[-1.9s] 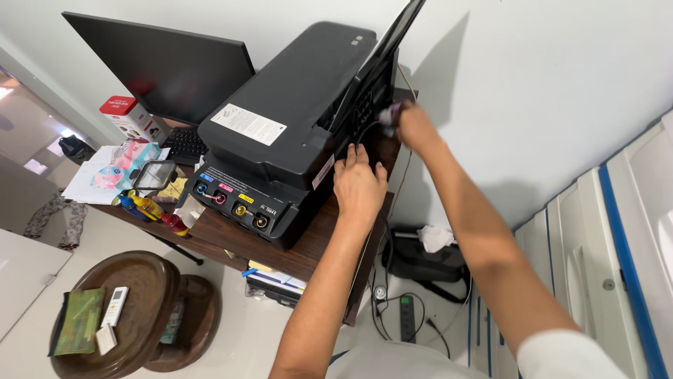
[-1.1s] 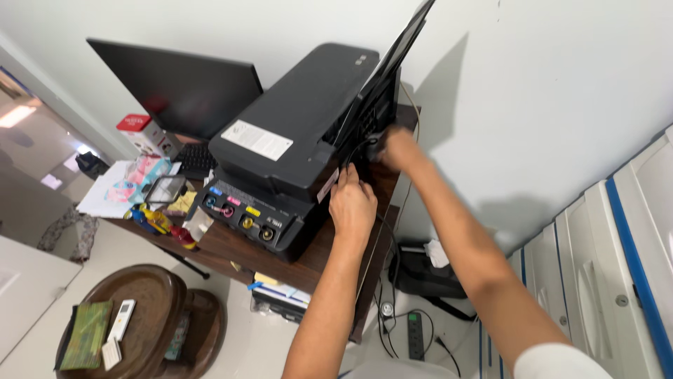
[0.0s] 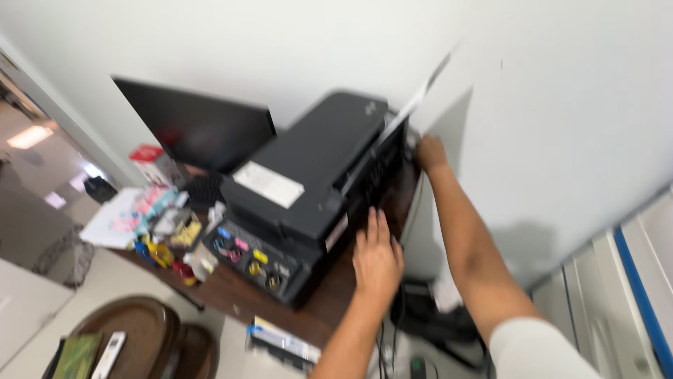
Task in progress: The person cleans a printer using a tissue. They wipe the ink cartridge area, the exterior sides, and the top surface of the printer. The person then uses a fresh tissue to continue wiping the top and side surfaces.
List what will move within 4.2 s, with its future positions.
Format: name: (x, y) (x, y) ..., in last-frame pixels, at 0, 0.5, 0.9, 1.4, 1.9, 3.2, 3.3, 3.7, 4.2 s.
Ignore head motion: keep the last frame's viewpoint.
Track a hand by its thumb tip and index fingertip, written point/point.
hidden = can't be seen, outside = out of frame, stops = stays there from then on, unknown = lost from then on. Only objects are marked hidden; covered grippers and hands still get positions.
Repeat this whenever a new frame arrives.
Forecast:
crumpled ink-stained tissue: (412, 142) (403, 178) (411, 161) (414, 134) (392, 202) (427, 212) (426, 217) (221, 286) (60, 252)
left hand: (393, 241)/(379, 212) (396, 243)/(380, 213) (397, 242)/(380, 212) (396, 237)/(377, 209) (396, 242)/(377, 213) (412, 244)/(388, 214) (415, 256)/(392, 225) (241, 356)/(224, 329) (105, 310)/(98, 293)
right hand: (418, 144)/(420, 146) (413, 177)/(410, 177) (419, 163)/(421, 166) (419, 147)/(422, 148) (409, 199)/(413, 200) (449, 201)/(445, 202) (451, 214)/(446, 211) (300, 274)/(304, 268) (154, 229)/(158, 220)

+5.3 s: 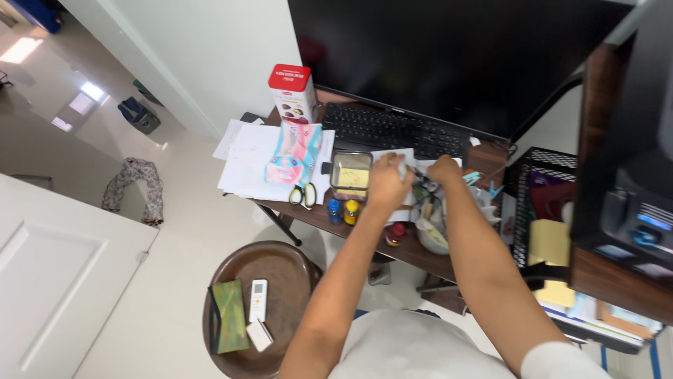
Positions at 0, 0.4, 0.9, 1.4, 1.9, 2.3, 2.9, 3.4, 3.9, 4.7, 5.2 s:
crumpled ink-stained tissue: (423, 185) (436, 179) stops
white wet wipe: hidden hidden hidden hidden hidden (294, 108) (327, 121) (405, 161) (511, 290) (549, 316) (549, 323)
white wet wipe: hidden hidden hidden hidden hidden hidden hidden hidden hidden (463, 252) (424, 217)
pink and blue wet wipes pack: (294, 154) (300, 144) (309, 151) (310, 156) (307, 157) (303, 144) (300, 156) stops
left hand: (409, 170)/(400, 154) (321, 147)/(320, 140) (307, 151)/(307, 153) (311, 153)/(311, 155) (308, 154)/(306, 154) (294, 104)/(295, 104) (321, 54)/(329, 56) (395, 111)/(391, 93) (488, 265)/(494, 228) (418, 206)/(428, 208) (398, 182)/(405, 176)
right hand: (435, 167)/(442, 164) (367, 135)/(368, 128) (322, 147)/(321, 140) (330, 143)/(330, 137) (326, 145)/(325, 139) (325, 148)/(326, 139) (331, 115)/(341, 104) (418, 147)/(419, 133) (514, 255)/(499, 243) (621, 353)/(602, 293) (584, 333)/(559, 277)

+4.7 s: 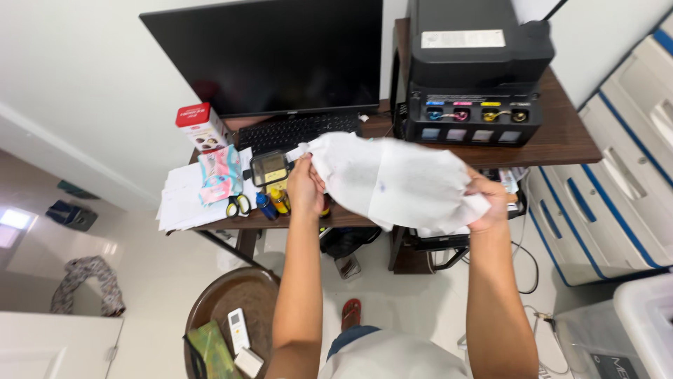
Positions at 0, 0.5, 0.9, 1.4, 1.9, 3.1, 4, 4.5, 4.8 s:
white wet wipe: (423, 189) (423, 193) (394, 184) (340, 142) (362, 159) (540, 122) (451, 41) (494, 30) (499, 34)
white wet wipe: (345, 168) (316, 162) (326, 107) (275, 119) (262, 145) stops
left hand: (307, 155)/(317, 154) (292, 147)/(297, 142) (306, 99)/(315, 95) (269, 104)/(277, 106) (351, 137)/(354, 124) (525, 95)/(525, 92) (421, 52)/(414, 37) (474, 50)/(459, 29) (478, 56)/(465, 42)
right hand: (469, 188)/(446, 158) (441, 185)/(417, 159) (406, 178)/(392, 158) (353, 133)/(343, 115) (375, 151)/(364, 132) (591, 112)/(598, 85) (431, 57)/(427, 37) (481, 49)/(480, 30) (485, 51)/(487, 32)

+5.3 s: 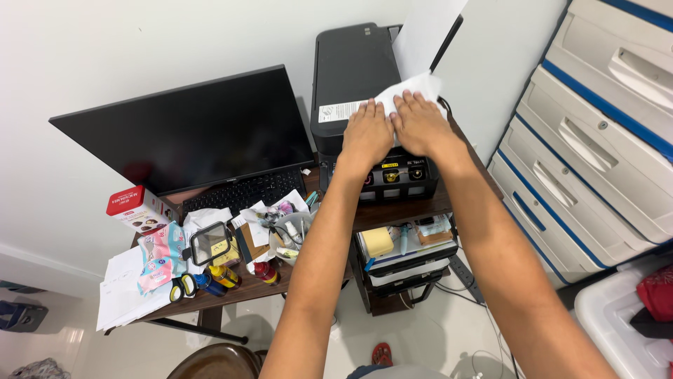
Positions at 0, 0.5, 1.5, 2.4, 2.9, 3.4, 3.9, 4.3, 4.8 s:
white wet wipe: (405, 99) (401, 114) (390, 111) (355, 95) (353, 96) (355, 96) (357, 90) (360, 79) (360, 73)
left hand: (387, 118)/(378, 103) (384, 122)/(377, 106) (376, 124)/(371, 109) (342, 103)/(338, 91) (342, 104)/(336, 90) (342, 105)/(336, 92) (352, 100)/(344, 87) (352, 92)/(344, 77) (353, 86)/(344, 73)
right hand: (395, 116)/(398, 98) (402, 117)/(399, 101) (387, 124)/(389, 105) (345, 102)/(354, 85) (344, 103)/(351, 87) (346, 105)/(352, 89) (352, 98)/(359, 81) (353, 89)/(358, 74) (355, 86)/(361, 71)

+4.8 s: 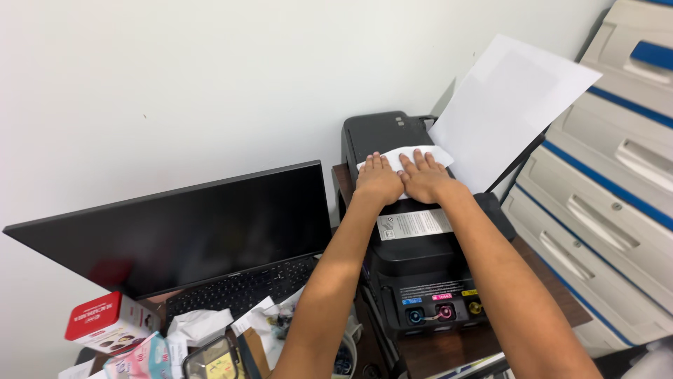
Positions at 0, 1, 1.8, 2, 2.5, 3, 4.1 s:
white wet wipe: (403, 159) (396, 156) (398, 170) (398, 155) (384, 133) (386, 124) (410, 108)
left hand: (397, 172)/(381, 156) (386, 170)/(373, 155) (394, 179)/(377, 162) (396, 163)/(378, 151) (385, 146)/(365, 134) (384, 134)/(367, 124) (404, 113)/(395, 106)
right hand: (401, 173)/(401, 156) (393, 169)/(397, 151) (406, 170)/(412, 152) (400, 162)/(410, 143) (389, 144)/(396, 127) (387, 130)/(396, 116) (408, 107)/(419, 116)

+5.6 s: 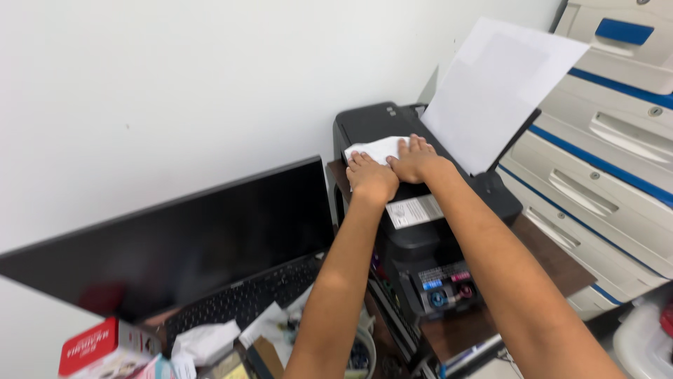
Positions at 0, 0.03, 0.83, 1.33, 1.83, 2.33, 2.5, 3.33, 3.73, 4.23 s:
white wet wipe: (381, 151) (379, 152) (410, 223) (464, 215) (419, 242) (416, 300) (466, 289) (590, 278) (603, 274) (582, 256)
left hand: (387, 166)/(362, 152) (386, 168)/(361, 153) (427, 250)/(391, 240) (464, 242)/(449, 214) (411, 263)/(418, 247) (418, 318)/(423, 299) (469, 320)/(465, 299) (623, 234)/(602, 237) (638, 253)/(611, 238) (661, 302)/(605, 255)
right hand: (390, 157)/(402, 138) (388, 159)/(398, 140) (416, 232)/(425, 198) (477, 231)/(471, 198) (435, 248)/(421, 233) (439, 291)/(420, 283) (487, 291)/(472, 274) (596, 274)/(561, 251) (592, 248)/(571, 238) (591, 249)/(578, 249)

